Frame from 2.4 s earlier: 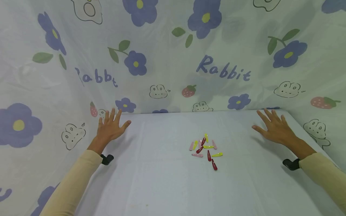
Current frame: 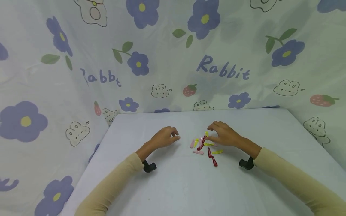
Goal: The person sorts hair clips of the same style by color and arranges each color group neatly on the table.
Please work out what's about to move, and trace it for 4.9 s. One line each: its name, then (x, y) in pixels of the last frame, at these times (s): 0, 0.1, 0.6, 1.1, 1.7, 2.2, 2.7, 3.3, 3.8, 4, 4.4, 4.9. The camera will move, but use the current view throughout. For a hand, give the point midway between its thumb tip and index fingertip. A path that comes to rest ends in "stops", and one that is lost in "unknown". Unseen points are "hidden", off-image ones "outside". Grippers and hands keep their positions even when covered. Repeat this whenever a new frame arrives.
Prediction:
pink hair clip: (192, 143) (192, 143) (193, 144) (192, 143) (189, 140) (174, 135) (161, 134) (157, 135) stops
pink hair clip: (201, 141) (201, 141) (201, 141) (201, 140) (201, 141) (200, 140) (194, 137) (186, 132) (173, 132) (169, 131) (163, 134) (160, 138)
left hand: (175, 138) (178, 141) (188, 147) (187, 148) (183, 144) (171, 134) (159, 134) (155, 134) (155, 134) (155, 134) (155, 135) (154, 137)
right hand: (205, 136) (203, 137) (198, 141) (198, 142) (198, 141) (198, 141) (195, 141) (182, 135) (168, 135) (163, 135) (158, 136) (158, 139)

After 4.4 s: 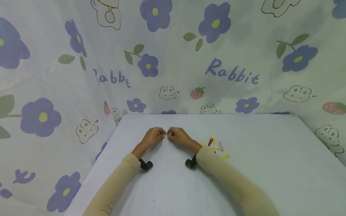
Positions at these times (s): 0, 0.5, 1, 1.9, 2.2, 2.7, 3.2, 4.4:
right hand: (165, 137) (164, 140) (162, 140) (162, 139) (162, 139) (161, 139) (161, 139) (197, 133)

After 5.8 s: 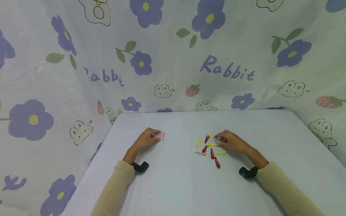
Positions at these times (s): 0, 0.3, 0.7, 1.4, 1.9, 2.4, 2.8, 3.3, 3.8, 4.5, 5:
pink hair clip: (217, 142) (218, 140) (220, 137) (223, 126) (212, 122) (200, 122) (187, 124) (176, 128) (170, 132) (164, 136) (165, 136)
right hand: (215, 143) (216, 142) (218, 138) (222, 125) (212, 120) (196, 118) (181, 125) (169, 128) (165, 132) (162, 137) (162, 137)

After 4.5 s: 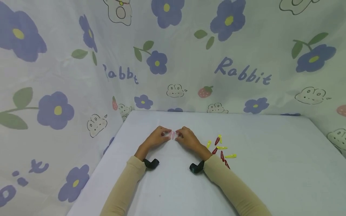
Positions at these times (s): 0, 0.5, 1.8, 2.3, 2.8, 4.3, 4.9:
right hand: (173, 136) (173, 136) (172, 136) (172, 136) (181, 131) (212, 157) (210, 156)

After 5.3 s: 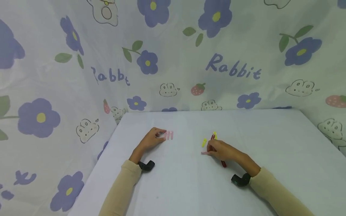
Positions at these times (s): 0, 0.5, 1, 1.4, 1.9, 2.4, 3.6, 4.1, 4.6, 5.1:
pink hair clip: (206, 154) (206, 154) (205, 155) (205, 154) (206, 148) (210, 141) (196, 125) (188, 127) (180, 129) (176, 134)
right hand: (206, 155) (205, 156) (205, 156) (205, 155) (204, 148) (206, 139) (191, 126) (183, 128) (175, 131) (171, 136)

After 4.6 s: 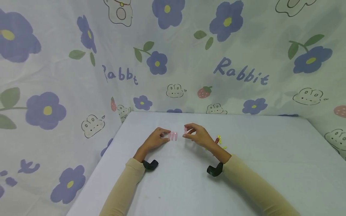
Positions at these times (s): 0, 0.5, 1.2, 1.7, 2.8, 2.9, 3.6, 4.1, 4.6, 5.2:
pink hair clip: (186, 130) (181, 134) stops
left hand: (166, 137) (166, 137) (166, 137) (166, 137) (167, 137) (166, 137) (167, 137) (166, 136) (166, 134) (179, 128)
right hand: (181, 132) (176, 136) (176, 137) (175, 138) (175, 137) (175, 137) (179, 133) (193, 129) (216, 131) (222, 134)

